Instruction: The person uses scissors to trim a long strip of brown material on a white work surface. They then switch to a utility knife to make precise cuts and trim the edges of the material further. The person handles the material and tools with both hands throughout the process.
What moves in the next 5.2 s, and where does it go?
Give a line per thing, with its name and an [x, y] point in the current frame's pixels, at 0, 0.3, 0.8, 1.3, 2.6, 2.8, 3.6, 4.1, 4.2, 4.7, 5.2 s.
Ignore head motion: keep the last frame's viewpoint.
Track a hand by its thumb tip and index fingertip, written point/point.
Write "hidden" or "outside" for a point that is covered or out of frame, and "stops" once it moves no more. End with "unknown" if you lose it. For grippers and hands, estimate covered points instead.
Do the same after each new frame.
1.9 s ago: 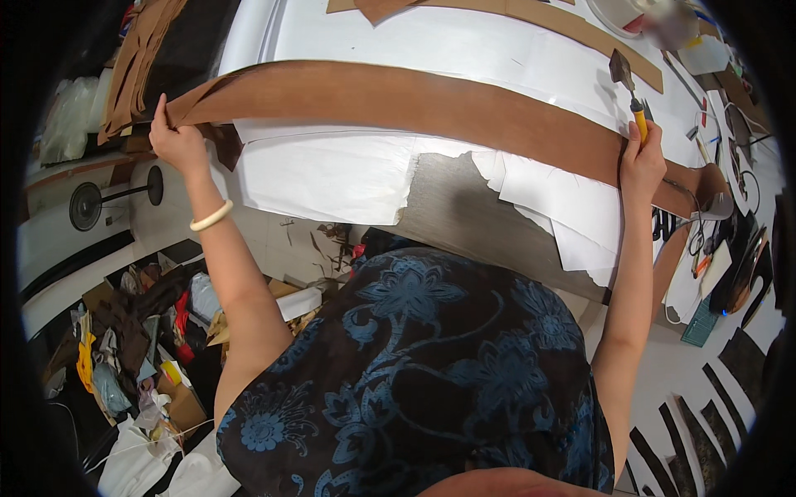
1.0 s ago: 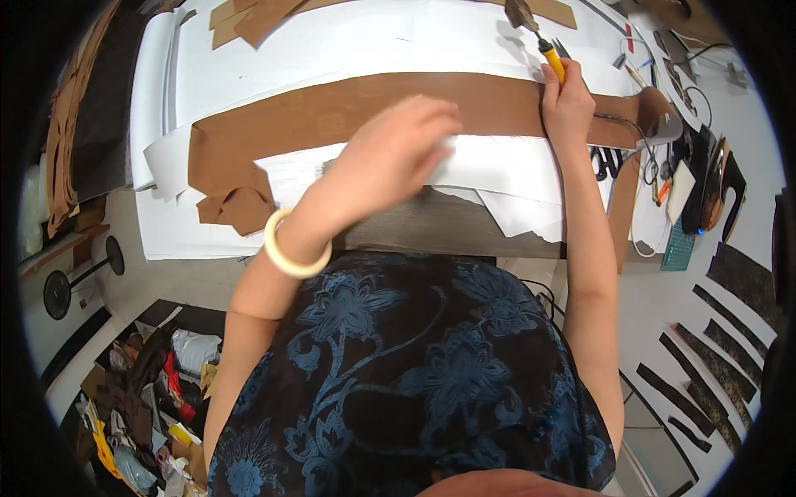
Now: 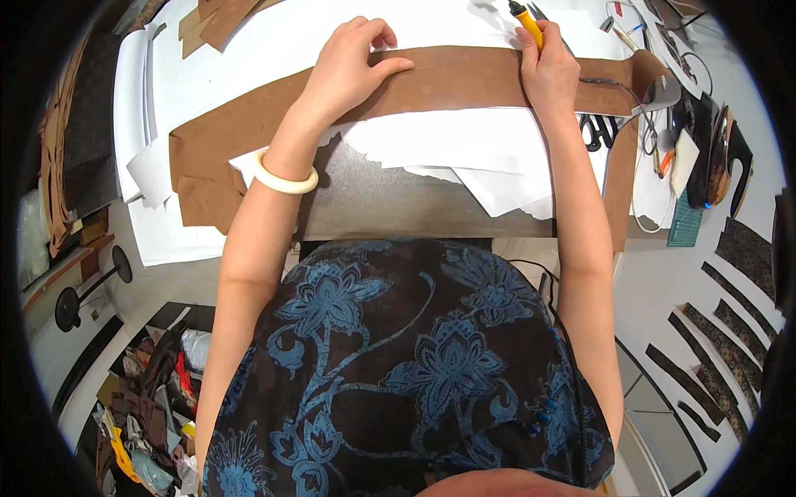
long brown fabric strip: [442, 78] [442, 78] [440, 78] [428, 78] [441, 84] [444, 82] [431, 82] [418, 85] [417, 84] [447, 81] [407, 86]
yellow-handled mini iron: [519, 10] [518, 10] [518, 11] [518, 10] [463, 9] [468, 12] [464, 13] outside [476, 2] outside hidden
left hand: [413, 69]/[384, 50] [416, 70]/[387, 52] [408, 58]/[379, 58] [378, 69]/[355, 59] [422, 80]/[383, 75] [418, 81]/[394, 70] [382, 69]/[355, 71] [365, 75]/[337, 75] [366, 76]/[337, 75] [363, 85]/[329, 79] [345, 97]/[317, 88]
right hand: [518, 29]/[535, 28] [517, 30]/[533, 30] [518, 30]/[534, 29] [520, 30]/[534, 28] [461, 23]/[475, 24] [460, 23]/[474, 24] [457, 24]/[473, 26] [467, 16]/[487, 17] [452, 19]/[480, 16] outside unknown

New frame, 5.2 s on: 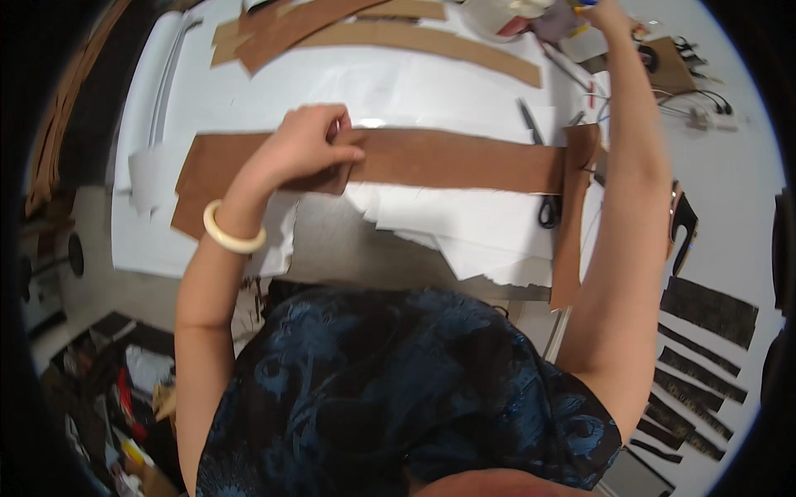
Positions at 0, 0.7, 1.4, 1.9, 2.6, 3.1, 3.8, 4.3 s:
long brown fabric strip: [410, 158] [370, 149] [443, 185] [438, 188] [374, 165] [372, 163] [371, 150] [363, 150]
left hand: [357, 155]/[334, 139] [369, 103]/[363, 116] [383, 187]/[391, 155] [383, 218]/[386, 184] [184, 203]/[179, 148] [76, 202]/[79, 179] [89, 220]/[89, 166] [283, 122]/[279, 115]
right hand: [582, 3]/[599, 9] [400, 156]/[424, 81] [457, 174]/[453, 169] [443, 170]/[447, 148] [402, 203]/[427, 136] [410, 180]/[430, 136] [423, 172]/[425, 141] [424, 170]/[425, 140]

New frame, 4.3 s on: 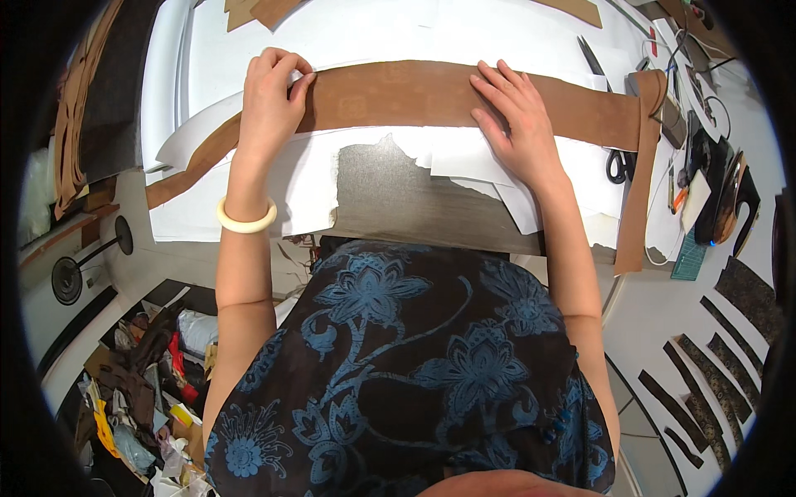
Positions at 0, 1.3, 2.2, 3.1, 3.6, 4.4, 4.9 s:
long brown fabric strip: [404, 93] [402, 93] [434, 93] [464, 96] [442, 95] [435, 93] [423, 94]
yellow-handled mini iron: outside outside outside outside outside [524, 96] [500, 86]
left hand: [310, 74]/[305, 68] [329, 91]/[308, 63] [391, 142]/[406, 98] [412, 177]/[418, 110] [409, 177]/[416, 109] [415, 172]/[423, 107] unknown

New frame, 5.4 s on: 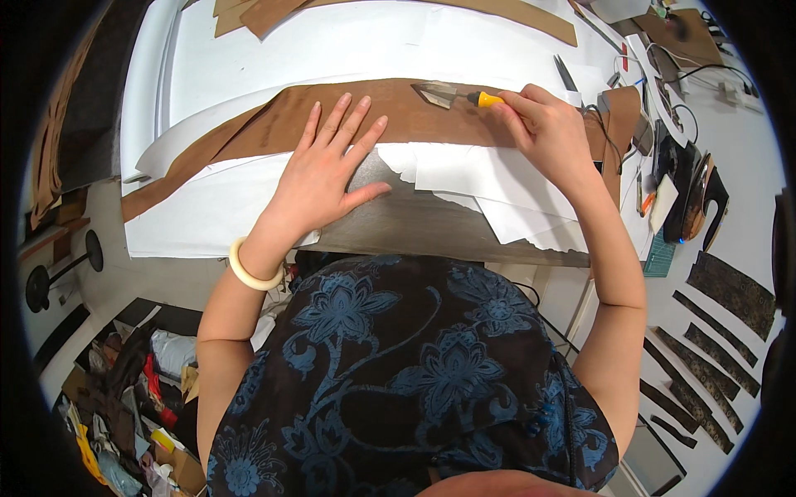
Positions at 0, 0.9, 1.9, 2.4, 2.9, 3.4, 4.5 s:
long brown fabric strip: [396, 111] [374, 112] [353, 112] [325, 115] [305, 118] stops
yellow-handled mini iron: [476, 98] [457, 126] [436, 102] [404, 108] [395, 97] [393, 96] [389, 87]
left hand: [388, 187]/[387, 118] [364, 169]/[353, 102] [336, 176]/[321, 120] [316, 170]/[291, 133] [249, 117]/[243, 112] [251, 114]/[239, 120] [251, 113]/[230, 126]
right hand: [498, 107]/[502, 103] [483, 131]/[483, 116] [463, 110]/[468, 100] [435, 109]/[437, 95] [430, 100]/[432, 88] [425, 101]/[433, 92] [424, 94]/[428, 82]

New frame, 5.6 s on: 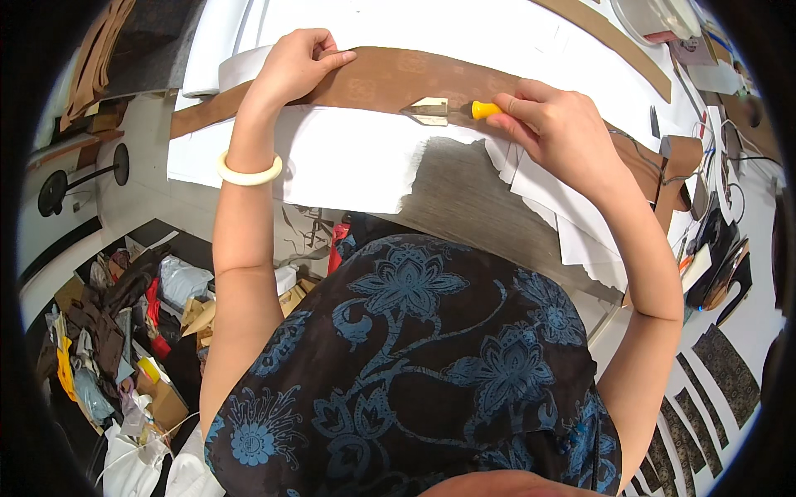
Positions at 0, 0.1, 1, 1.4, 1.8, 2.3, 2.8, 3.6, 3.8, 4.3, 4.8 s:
long brown fabric strip: [404, 80] [404, 79] [389, 85] [380, 86] [375, 80] [364, 82] [351, 77] [360, 89] [366, 93] [363, 94] [358, 96]
yellow-handled mini iron: [470, 109] [469, 108] [453, 67] [449, 66] [451, 66] [426, 64] [406, 89] [387, 60] [376, 63] [372, 61] [356, 66]
left hand: [350, 56]/[325, 62] [350, 56]/[324, 62] [340, 60]/[312, 66] [312, 66]/[286, 81] [308, 61]/[281, 77] [305, 63]/[275, 72] [305, 65]/[276, 72] [306, 66]/[276, 73] [304, 66]/[276, 73] [273, 63]/[260, 63] [270, 65]/[259, 60]
right hand: [496, 119]/[500, 103] [493, 116]/[498, 101] [472, 75]/[494, 79] [471, 75]/[490, 76] [478, 78]/[484, 66] [447, 74]/[466, 75] [427, 94]/[438, 82] [404, 68]/[427, 66] [393, 69]/[420, 68] [391, 67]/[411, 61] [375, 74]/[395, 67]

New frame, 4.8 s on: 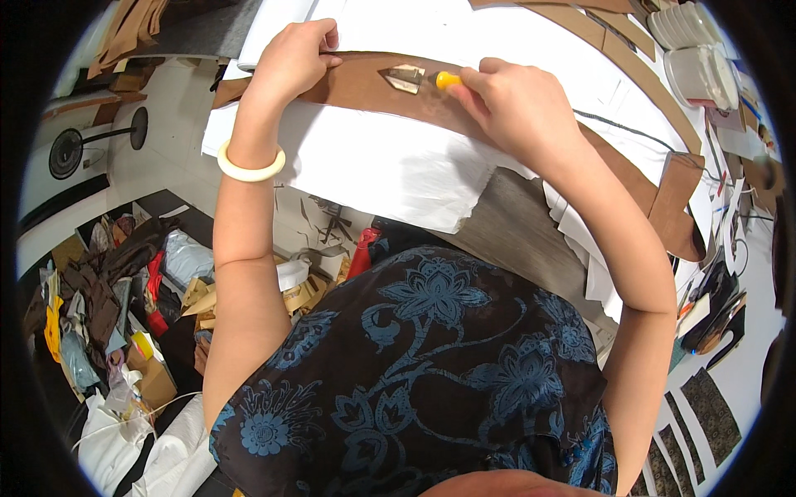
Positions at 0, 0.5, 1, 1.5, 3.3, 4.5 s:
long brown fabric strip: [420, 106] [414, 103] [403, 92] [401, 68] [571, 149] [551, 145]
yellow-handled mini iron: [437, 80] [415, 75] [404, 58] [399, 86] hidden [623, 127]
white backing strip: hidden hidden hidden hidden [547, 85] [557, 105]
left hand: [335, 55]/[325, 47] [335, 55]/[323, 44] [332, 60]/[328, 35] [332, 61]/[332, 36] [634, 288]/[632, 270] [334, 35]/[346, 3]
right hand: [456, 92]/[473, 89] [436, 81]/[459, 83] [421, 69]/[449, 73] [416, 95]/[444, 95] unknown

